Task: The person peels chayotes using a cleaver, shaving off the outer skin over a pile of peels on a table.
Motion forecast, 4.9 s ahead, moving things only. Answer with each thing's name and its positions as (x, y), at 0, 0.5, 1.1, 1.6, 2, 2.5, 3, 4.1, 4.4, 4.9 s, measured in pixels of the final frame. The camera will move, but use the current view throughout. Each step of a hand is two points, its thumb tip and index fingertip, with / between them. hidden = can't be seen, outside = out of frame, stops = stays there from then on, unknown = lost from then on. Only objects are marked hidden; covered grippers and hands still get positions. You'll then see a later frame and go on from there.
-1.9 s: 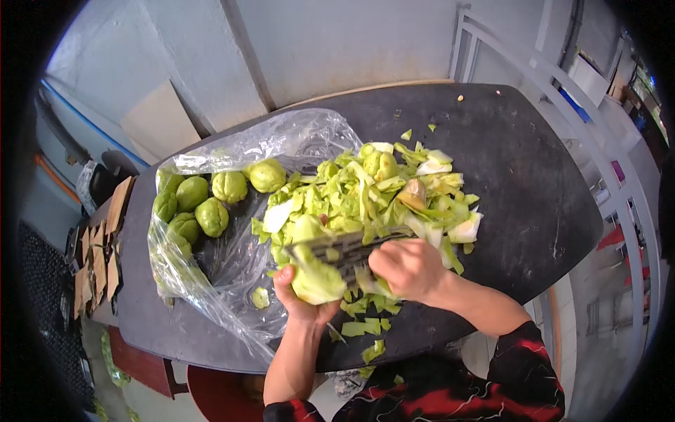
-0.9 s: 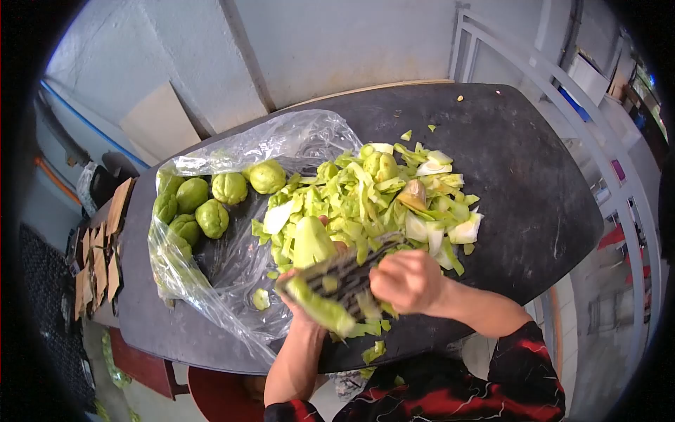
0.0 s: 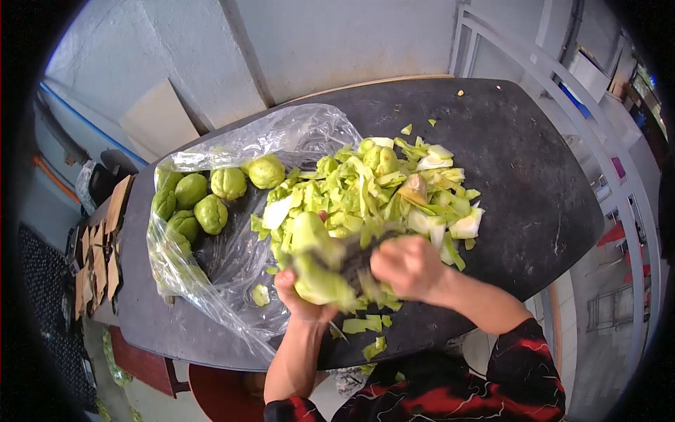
cleaver with dark striped blade: (353, 256) (354, 214) (341, 286) (344, 273) (351, 258) (354, 207) (336, 279) (350, 258) (354, 239) (355, 225)
peeled chayote: (314, 262) (311, 260) (305, 256) (299, 252) (299, 251) (311, 262) (303, 254) (297, 250) (301, 259) (301, 254)
left hand: (287, 270)/(315, 215) (275, 274)/(314, 224) (276, 253)/(315, 232) (271, 255)/(301, 225) (275, 264)/(297, 217) (275, 266)/(312, 222) (275, 247)/(306, 226) (269, 249)/(293, 221) (271, 250)/(296, 221) (267, 245)/(291, 225)
right hand: (377, 261)/(385, 266) (389, 228)/(387, 227) (369, 286)/(371, 289) (373, 277)/(379, 279) (376, 265)/(381, 266) (390, 220)/(389, 219) (370, 280)/(372, 282) (374, 267)/(378, 268) (373, 249)/(377, 252) (385, 240)/(386, 238)

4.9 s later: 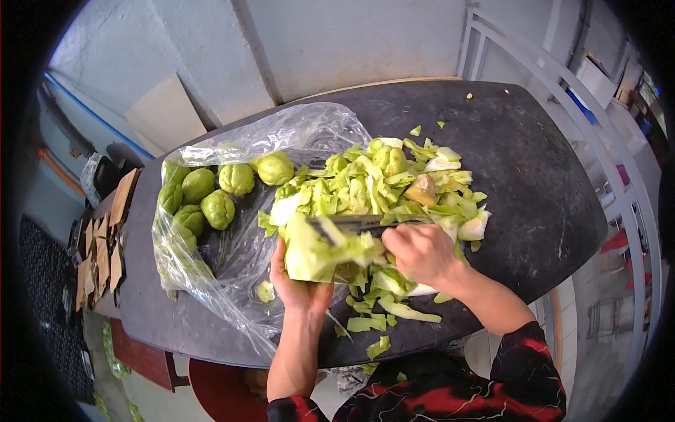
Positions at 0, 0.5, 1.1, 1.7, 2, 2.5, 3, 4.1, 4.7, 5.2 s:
cleaver with dark striped blade: (364, 224) (347, 275) (358, 252) (358, 221) (344, 276) (352, 261) (363, 235) (349, 272) (361, 217) (357, 267)
peeled chayote: (309, 251) (310, 251) (314, 245) (311, 249) (305, 247) (307, 248) (327, 269) (308, 251) (323, 262) (301, 249)
left hand: (276, 241)/(300, 221) (283, 244)/(308, 229) (286, 248)/(311, 233) (282, 238)/(312, 220) (283, 244)/(305, 221) (285, 247)/(309, 221) (297, 257)/(327, 224) (279, 248)/(313, 218) (290, 252)/(330, 226) (270, 241)/(304, 221)
right hand: (393, 239)/(395, 237) (381, 278)/(388, 285) (383, 262)/(387, 265) (404, 234)/(402, 234) (380, 273)/(386, 274) (384, 263)/(391, 268) (387, 243)/(390, 246) (383, 270)/(388, 270) (400, 236)/(398, 232) (390, 265)/(392, 265)

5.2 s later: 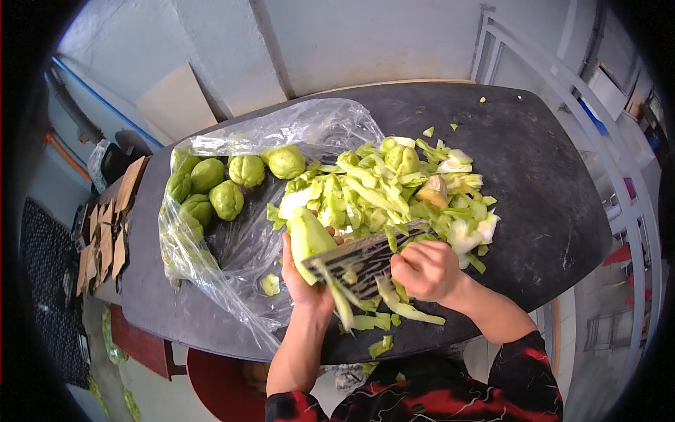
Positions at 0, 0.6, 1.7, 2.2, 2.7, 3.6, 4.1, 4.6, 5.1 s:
cleaver with dark striped blade: (366, 265) (367, 254) (370, 261) (393, 207) (367, 238) (377, 250) (364, 253) (365, 250) (368, 236)
peeled chayote: (310, 244) (319, 244) (324, 240) (303, 240) (315, 218) (335, 222) (340, 228) (345, 236) (352, 234)
left hand: (280, 234)/(315, 216) (295, 232)/(323, 216) (298, 233)/(330, 218) (278, 227)/(296, 214) (278, 208)/(296, 186) (305, 204)/(315, 193) (308, 204)/(320, 192) (306, 208)/(316, 194) (313, 209)/(322, 196)
right hand: (399, 265)/(402, 264) (399, 257)/(402, 258) (401, 262)/(404, 264) (409, 232)/(421, 228) (377, 267)/(385, 260) (383, 272)/(396, 274) (373, 270)/(386, 275) (373, 269)/(387, 272) (380, 260)/(386, 257)

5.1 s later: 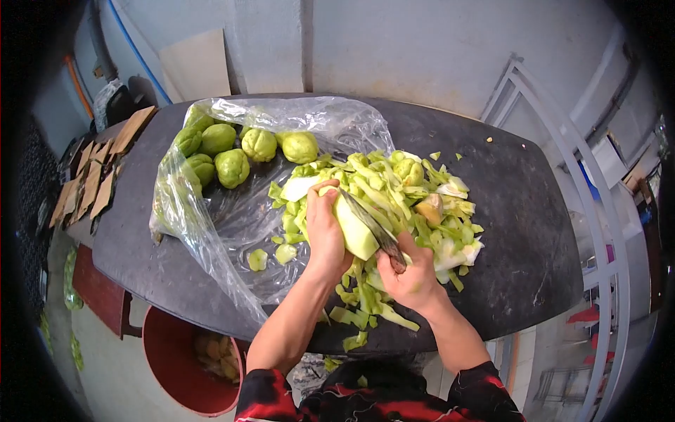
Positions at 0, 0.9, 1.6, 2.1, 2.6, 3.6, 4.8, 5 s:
cleaver with dark striped blade: (374, 227) (413, 211) (388, 214) (377, 233) (371, 236) (419, 170) (388, 241) (389, 242)
peeled chayote: (358, 224) (379, 225) (385, 232) (382, 238) (388, 233) (317, 197) (335, 215) (335, 214)
left hand: (329, 191)/(338, 182) (376, 227)/(374, 202) (386, 238)/(384, 215) (373, 230)/(381, 218) (347, 212)/(383, 216) (279, 193)/(307, 177) (312, 201)/(337, 188) (311, 200)/(333, 187)
right hand: (381, 251)/(387, 249) (381, 265)/(386, 242) (376, 283)/(381, 254) (381, 285)/(383, 260) (370, 276)/(372, 255) (423, 173)/(431, 199) (398, 247)/(399, 255) (399, 248)/(401, 255)

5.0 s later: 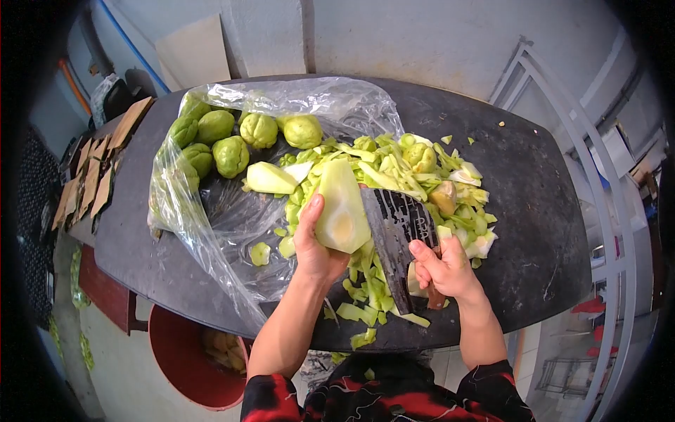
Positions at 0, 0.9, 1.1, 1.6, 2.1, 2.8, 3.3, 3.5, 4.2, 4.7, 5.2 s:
cleaver with dark striped blade: (401, 237) (405, 227) (403, 230) (345, 268) (326, 274) (312, 247) (315, 229) (321, 223) (404, 187) (449, 203) (438, 201)
peeled chayote: (342, 208) (371, 229) (370, 228) (298, 208) (286, 214) (298, 208) (305, 198) (309, 199) (305, 190) (138, 313) hidden
left hand: (315, 194)/(339, 177) (346, 212)/(373, 199) (347, 204)/(382, 200) (258, 210)/(274, 173) (246, 228)/(253, 181) (263, 217)/(274, 181) (285, 215)/(288, 174) (313, 226)/(288, 169) (281, 190)/(305, 163) (130, 319)/(118, 298) (205, 336)/(202, 332)
right hand: (412, 244)/(414, 251) (408, 241)/(411, 248) (410, 239)/(412, 248) (378, 298)/(383, 290) (359, 296)/(363, 287) (345, 278)/(351, 272) (343, 274)/(350, 260) (351, 266)/(356, 251) (413, 204)/(423, 222) (468, 239)/(467, 215) (455, 236)/(453, 208)

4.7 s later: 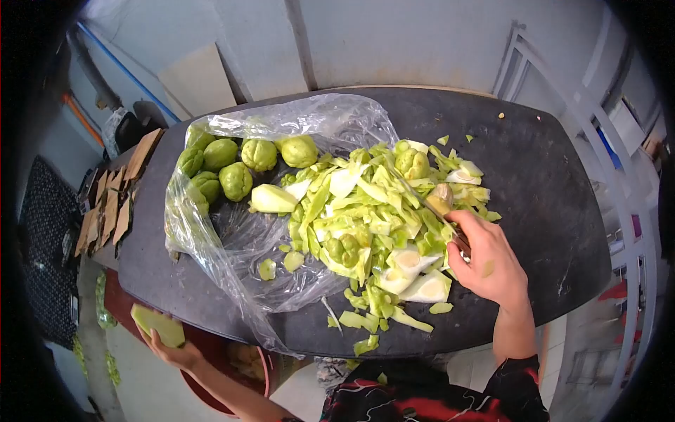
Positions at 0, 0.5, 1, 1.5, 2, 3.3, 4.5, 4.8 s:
cleaver with dark striped blade: (430, 209) (424, 207) (422, 214) (437, 213) (422, 210) (399, 227) (383, 225) (379, 224)
peeled chayote half: (273, 198) (273, 198) (273, 198) (273, 198) (279, 198) (341, 208) (352, 219) (347, 219)
left hand: (151, 330)/(140, 313) (225, 348)/(223, 345) (391, 271)/(431, 241) (323, 218)/(327, 198) (275, 211)/(285, 185) (306, 195)/(338, 182) (317, 209)/(343, 198) (314, 204)/(346, 194)
right hand: (454, 243)/(451, 219) (446, 240)/(439, 212) (438, 243)/(437, 221) (450, 236)/(449, 217) (449, 239)/(447, 216) (416, 238)/(414, 221) (392, 237)/(396, 238) (387, 235)/(388, 234)

